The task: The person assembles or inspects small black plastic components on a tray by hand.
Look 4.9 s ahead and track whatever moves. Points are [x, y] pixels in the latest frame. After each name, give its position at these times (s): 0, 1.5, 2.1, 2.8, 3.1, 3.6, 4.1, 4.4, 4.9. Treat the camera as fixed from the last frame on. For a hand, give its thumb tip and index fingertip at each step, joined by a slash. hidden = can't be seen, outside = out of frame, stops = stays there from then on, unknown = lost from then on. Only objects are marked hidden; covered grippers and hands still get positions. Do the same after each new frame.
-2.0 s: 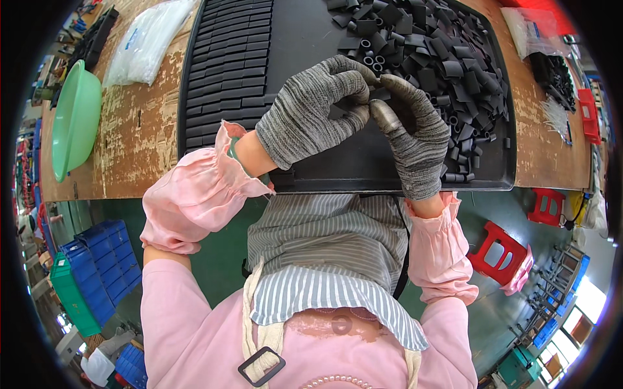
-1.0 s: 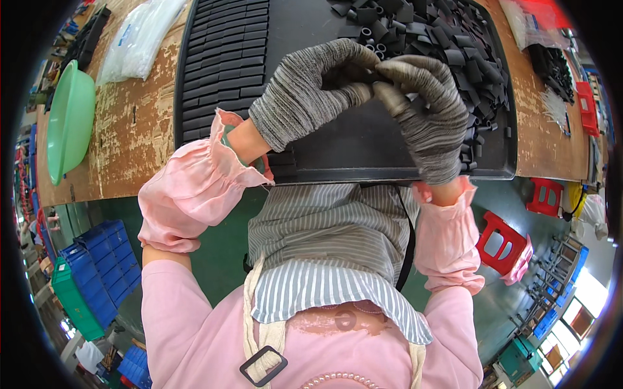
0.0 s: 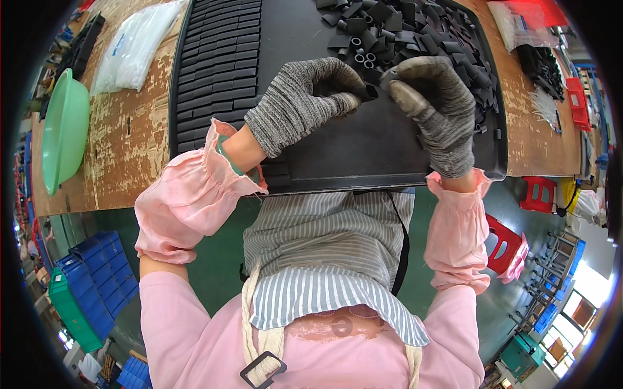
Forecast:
flat black sleeve: hidden hidden [345, 69] [338, 73] [339, 76] [337, 74] stops
left hand: [354, 101]/[360, 88] [350, 76]/[364, 61] [331, 82]/[334, 75] [331, 89]/[325, 71] [335, 88]/[327, 70] [333, 89]/[333, 70] [328, 85]/[330, 69] [329, 89]/[332, 73] [325, 79]/[329, 74]
right hand: [392, 92]/[398, 71] [384, 86]/[386, 79] [361, 61]/[358, 55] [354, 57]/[353, 55] [354, 62]/[354, 59] [351, 65]/[353, 58] [348, 70]/[351, 59] [348, 71]/[350, 62] [346, 74]/[349, 64]

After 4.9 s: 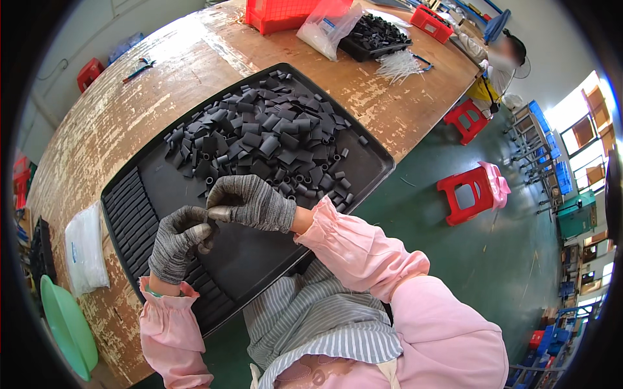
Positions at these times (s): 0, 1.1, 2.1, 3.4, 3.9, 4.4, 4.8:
flat black sleeve: [208, 221] [178, 246] [190, 245] hidden hidden hidden hidden
flat black sleeve: hidden hidden hidden [196, 211] [200, 210] [190, 202] [176, 218]
left hand: [205, 229]/[207, 221] [180, 245]/[175, 239] [194, 247]/[189, 236] [202, 221]/[195, 206] [203, 219]/[198, 208] [191, 211]/[184, 195] [177, 222]/[173, 209]
right hand: [214, 216]/[212, 207] [256, 216]/[253, 207] [237, 198]/[222, 192] [200, 203]/[203, 196] [204, 206]/[207, 198] [212, 194]/[207, 186] [209, 219]/[199, 206]

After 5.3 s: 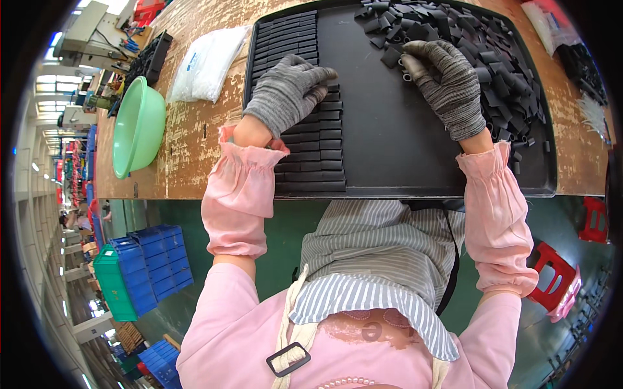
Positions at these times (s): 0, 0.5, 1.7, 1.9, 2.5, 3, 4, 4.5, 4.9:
flat black sleeve: hidden hidden [386, 86] [383, 86] [382, 66] [324, 79] hidden hidden hidden
flat black sleeve: hidden hidden hidden hidden hidden hidden hidden [419, 72] [407, 73]
left hand: [324, 91]/[333, 74] [337, 108]/[347, 84] [407, 106]/[398, 89] [402, 100]/[392, 83] [383, 74]/[380, 55] [317, 82]/[322, 70] [394, 65]/[404, 50] [414, 86]/[408, 77] [414, 91]/[406, 73]
right hand: [404, 62]/[408, 49] [481, 31]/[477, 17] [415, 63]/[412, 59] [418, 61]/[412, 60] [409, 68]/[404, 57] [407, 82]/[404, 65] [453, 36]/[456, 25] [427, 63]/[419, 53] [422, 62]/[417, 54]

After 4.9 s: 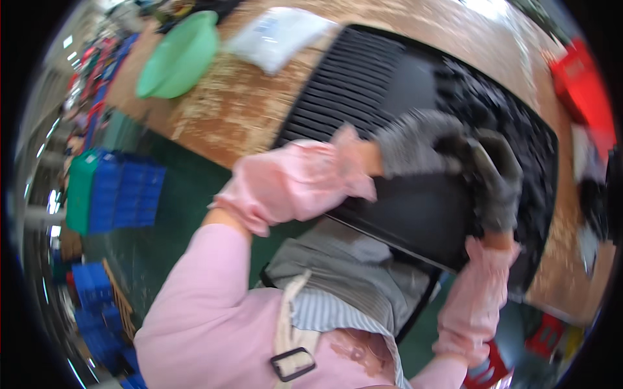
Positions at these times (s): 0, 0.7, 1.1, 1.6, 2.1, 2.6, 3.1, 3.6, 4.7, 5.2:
flat black sleeve: [459, 150] [453, 146] [454, 143] [400, 88] [389, 113] hidden hidden hidden hidden hidden
flat black sleeve: hidden hidden hidden hidden hidden [447, 112] [440, 121] [443, 132] [443, 120] [391, 98]
short black tube: hidden hidden hidden hidden hidden [499, 126] [465, 128] [458, 135] hidden hidden
left hand: [457, 167]/[459, 149] [451, 163]/[460, 138] [449, 156]/[454, 133] [406, 94]/[409, 83] [386, 118]/[397, 106] [444, 119]/[447, 104] [446, 130]/[441, 127] [445, 148]/[443, 128] [439, 126]/[445, 108] [390, 100]/[396, 91]
right hand: [477, 148]/[475, 139] [480, 147]/[476, 136] [469, 146]/[468, 138] [464, 142]/[468, 127] [451, 140]/[457, 126] [498, 127]/[506, 118] [476, 135]/[471, 122] [469, 139]/[462, 129] [460, 139]/[461, 128] [453, 148]/[456, 134]

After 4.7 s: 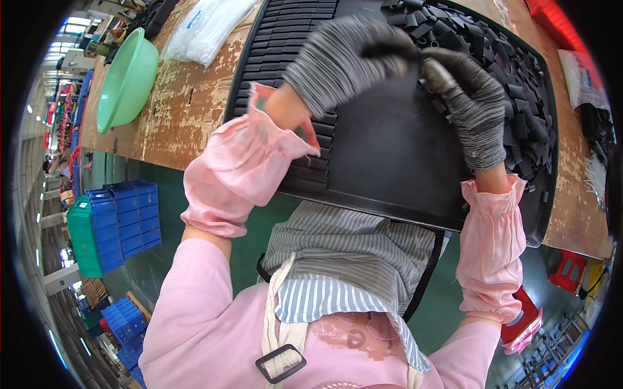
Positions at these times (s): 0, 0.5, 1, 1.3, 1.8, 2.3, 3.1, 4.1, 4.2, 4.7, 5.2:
flat black sleeve: [401, 54] [339, 48] hidden hidden hidden hidden hidden hidden hidden hidden hidden
flat black sleeve: hidden hidden hidden [433, 69] [408, 54] [414, 61] [414, 62] [341, 44] [336, 43] hidden hidden
short black tube: hidden hidden hidden hidden [468, 47] [440, 58] [437, 60] [354, 45] [350, 44] hidden hidden
flat black sleeve: hidden hidden hidden hidden hidden hidden hidden hidden hidden [428, 53] [379, 59]
left hand: [397, 62]/[399, 39] [337, 50]/[343, 39] [369, 59]/[374, 46] [431, 81]/[434, 59] [422, 72]/[420, 59] [409, 71]/[412, 45] [412, 75]/[411, 58] [342, 48]/[347, 32] [339, 46]/[346, 32] [412, 63]/[414, 48] [391, 68]/[377, 61]
right hand: [428, 71]/[426, 58] [426, 86]/[426, 68] [466, 47]/[472, 38] [471, 49]/[472, 39] [478, 46]/[472, 39] [456, 56]/[445, 52] [453, 57]/[444, 54] [446, 87]/[448, 73] [445, 83]/[448, 70] [442, 68]/[441, 51] [424, 98]/[426, 85]

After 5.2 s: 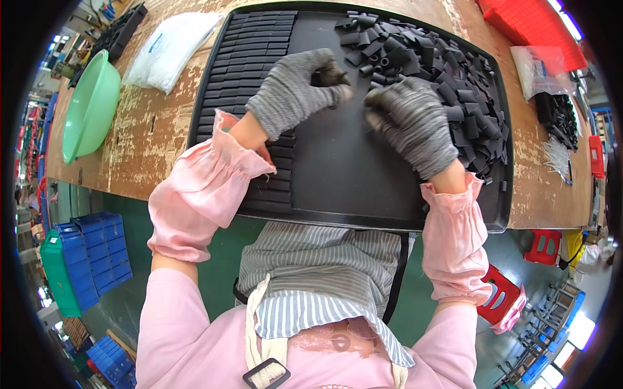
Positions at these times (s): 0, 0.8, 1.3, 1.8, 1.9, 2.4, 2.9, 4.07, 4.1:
flat black sleeve: [331, 80] [356, 89] [330, 65] [302, 57] [300, 56] [293, 54] [294, 58] hidden hidden
left hand: [342, 87]/[329, 82] [357, 106]/[357, 80] [325, 75]/[327, 53] [299, 62]/[305, 49] [295, 60]/[302, 49] [289, 55]/[295, 49] [278, 60]/[304, 56] [361, 85]/[353, 74] [361, 87]/[352, 77]
right hand: [376, 113]/[376, 100] [375, 83]/[371, 74] [365, 90]/[366, 76] [375, 103]/[369, 88] [377, 101]/[372, 88] [373, 99]/[371, 87] [370, 95]/[366, 85] [394, 70]/[390, 60] [390, 74]/[385, 64]

